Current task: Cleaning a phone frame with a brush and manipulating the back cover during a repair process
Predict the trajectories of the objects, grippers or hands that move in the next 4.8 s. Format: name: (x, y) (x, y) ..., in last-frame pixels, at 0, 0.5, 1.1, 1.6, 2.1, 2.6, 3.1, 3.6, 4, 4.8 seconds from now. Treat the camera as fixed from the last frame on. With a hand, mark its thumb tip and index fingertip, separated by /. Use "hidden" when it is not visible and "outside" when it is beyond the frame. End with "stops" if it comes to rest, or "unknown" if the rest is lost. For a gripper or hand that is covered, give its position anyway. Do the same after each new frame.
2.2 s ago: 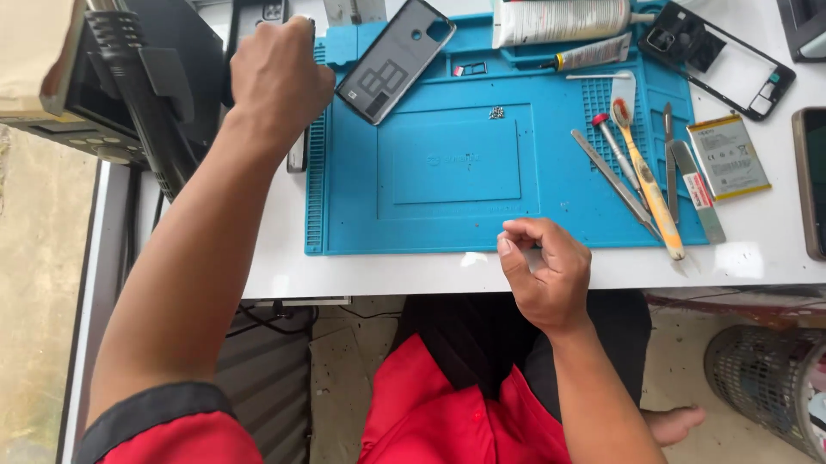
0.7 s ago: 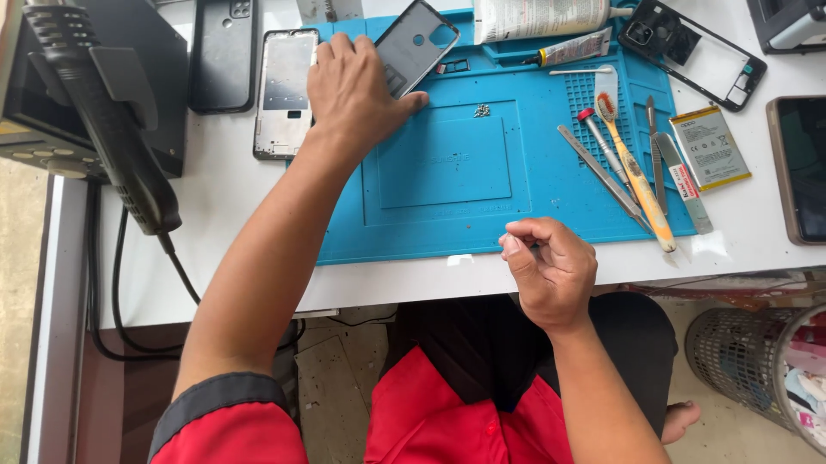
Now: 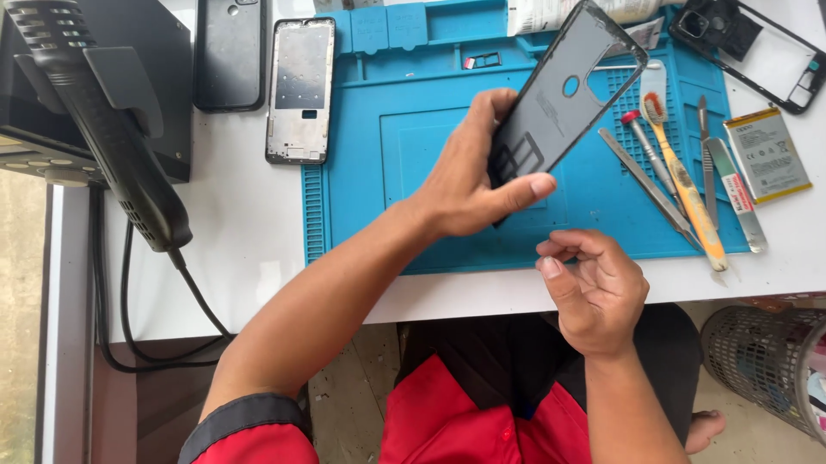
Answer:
dark phone back cover: (563, 106) (573, 143) (532, 160) (515, 140) (522, 132) (548, 129) (549, 128) (530, 118) stops
left hand: (546, 180)/(525, 109) (534, 155)/(525, 157) (532, 165)/(536, 202) (506, 147)/(503, 185) (514, 149)/(501, 189) (530, 187)/(510, 213) (528, 185)/(508, 209) (532, 175)/(522, 195) (527, 172)/(532, 190) (520, 169)/(503, 203)
right hand: (549, 259)/(556, 237) (554, 233)/(547, 236) (564, 239)/(548, 255) (559, 238)/(561, 231) (547, 230)/(539, 242) (554, 228)/(547, 249) (552, 230)/(546, 247) (587, 205)/(577, 205) (564, 202)/(568, 214) (560, 202)/(559, 209)

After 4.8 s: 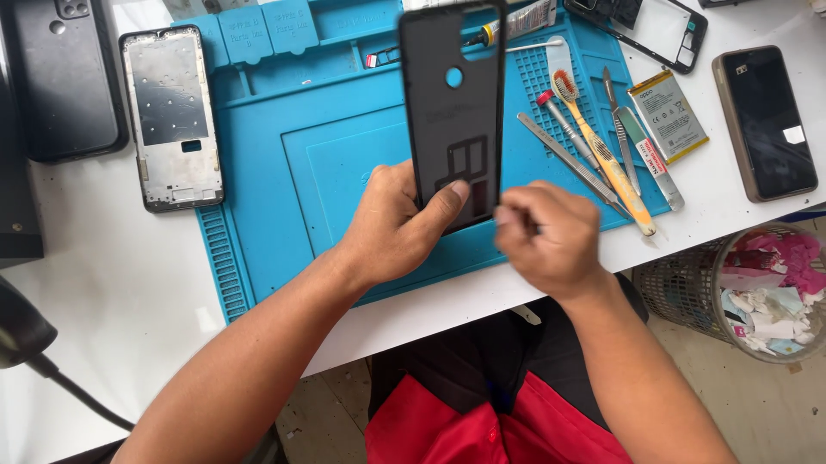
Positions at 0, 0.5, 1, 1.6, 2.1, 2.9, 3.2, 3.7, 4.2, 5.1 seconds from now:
dark phone back cover: (454, 119) (390, 91) (369, 85) (435, 108) (432, 106) (445, 115) (453, 117) (456, 121) (430, 106) (432, 106)
left hand: (452, 176)/(442, 216) (436, 157)/(412, 206) (425, 141)/(409, 194) (465, 170)/(445, 216) (463, 168)/(445, 214) (450, 165)/(438, 206) (447, 173)/(436, 212) (450, 179)/(440, 215) (448, 158)/(437, 201) (439, 157)/(442, 196)
right hand: (500, 202)/(500, 208) (643, 240)/(637, 234) (611, 235)/(606, 229) (523, 195)/(528, 164) (496, 186)/(494, 179) (490, 193)/(492, 204) (491, 202)/(494, 213) (494, 203)/(490, 212) (516, 196)/(497, 205) (518, 197)/(513, 203)

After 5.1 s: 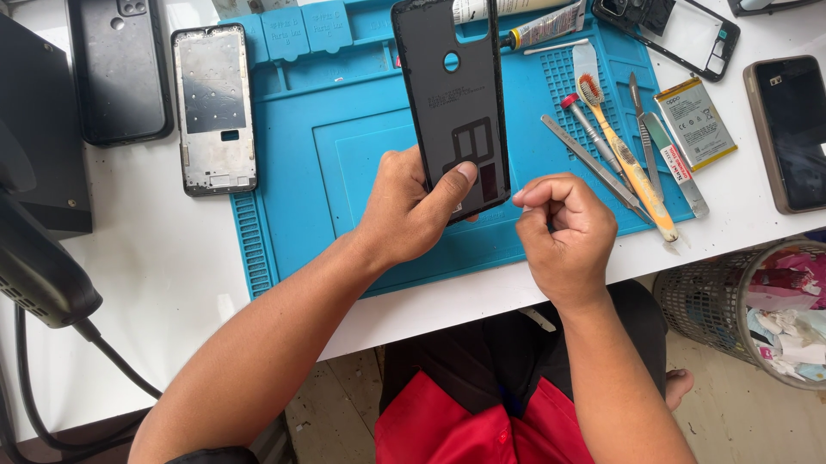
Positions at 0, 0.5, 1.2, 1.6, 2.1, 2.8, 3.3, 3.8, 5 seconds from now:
dark phone back cover: (454, 106) (452, 105) (473, 116) (468, 123) (444, 108) (461, 112) (479, 118) (468, 114) (467, 114)
left hand: (459, 155)/(460, 193) (466, 151)/(456, 196) (473, 170)/(462, 207) (483, 171)/(479, 208) (459, 155)/(477, 193) (469, 164)/(476, 201) (470, 176)/(474, 208) stops
right hand: (534, 197)/(528, 204) (523, 188)/(536, 178) (516, 194)/(516, 177) (532, 191)/(524, 178) (539, 197)/(530, 185) (525, 186)/(515, 183) (512, 195)/(510, 203) (527, 195)/(510, 206) (541, 191)/(516, 208)

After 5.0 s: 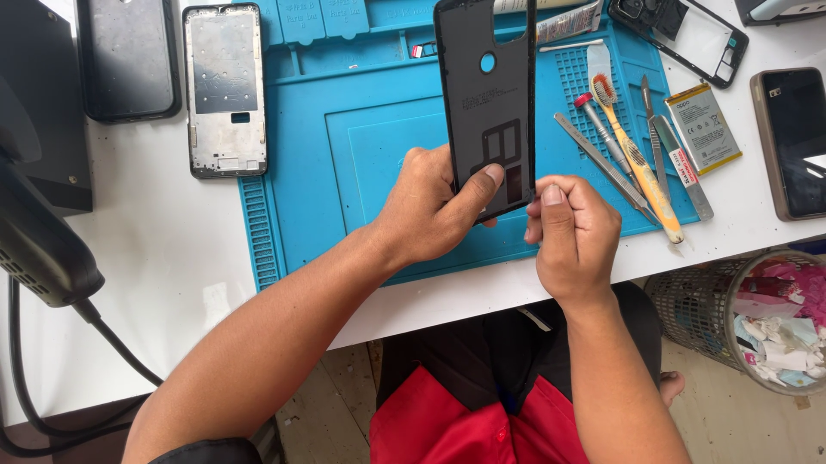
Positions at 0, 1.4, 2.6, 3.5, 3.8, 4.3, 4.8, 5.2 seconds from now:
dark phone back cover: (488, 106) (500, 116) (504, 119) (497, 116) (496, 115) (514, 124) (504, 122) (496, 118)
left hand: (490, 163)/(491, 199) (488, 173)/(471, 207) (496, 179)/(482, 209) (492, 173)/(477, 205) (493, 172)/(480, 204) (498, 188)/(480, 216) (489, 181)/(467, 211) (488, 174)/(468, 205)
right hand: (556, 187)/(529, 204) (528, 201)/(522, 215) (537, 189)/(536, 203) (560, 198)/(550, 223) (550, 185)/(541, 211) (528, 196)/(527, 204) (537, 200)/(526, 213) (544, 202)/(528, 210)

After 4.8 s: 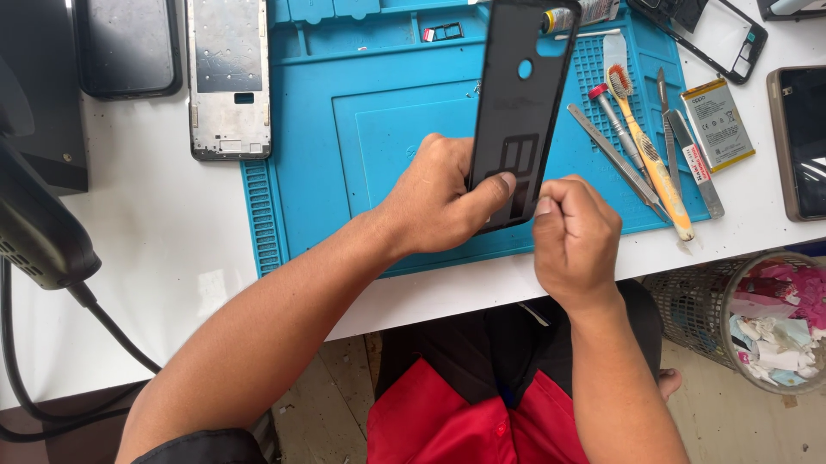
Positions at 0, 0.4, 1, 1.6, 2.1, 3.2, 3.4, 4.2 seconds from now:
dark phone back cover: (520, 111) (512, 106) (532, 118) (509, 103) (506, 100) (528, 122) (520, 115) (527, 125)
right hand: (550, 193)/(538, 206) (557, 195)/(540, 203) (531, 198)/(529, 206) (592, 205)/(573, 240) (553, 196)/(556, 182) (540, 209)/(528, 224) (550, 212)/(537, 225) (533, 204)/(527, 224)

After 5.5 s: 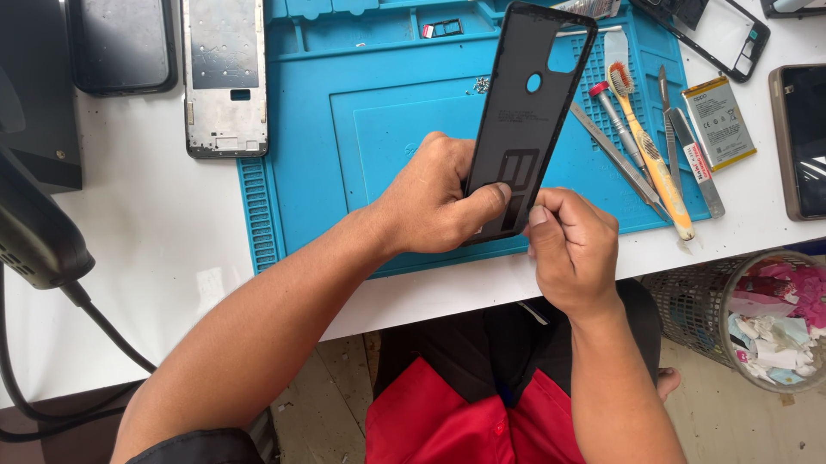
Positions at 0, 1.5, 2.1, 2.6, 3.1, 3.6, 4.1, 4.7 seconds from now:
dark phone back cover: (527, 122) (529, 132) (519, 144) (510, 129) (504, 123) (517, 145) (515, 140) (525, 135)
left hand: (503, 183)/(472, 208) (507, 197)/(472, 215) (508, 186)/(473, 212) (522, 175)/(483, 214) (531, 174)/(497, 216) (526, 191)/(489, 220) (508, 167)/(474, 216) (505, 165)/(471, 211)
right hand: (545, 203)/(526, 223) (533, 203)/(532, 215) (528, 208)/(522, 222) (541, 199)/(533, 216) (563, 187)/(552, 191) (535, 195)/(529, 201) (541, 202)/(521, 214) (519, 210)/(514, 217)

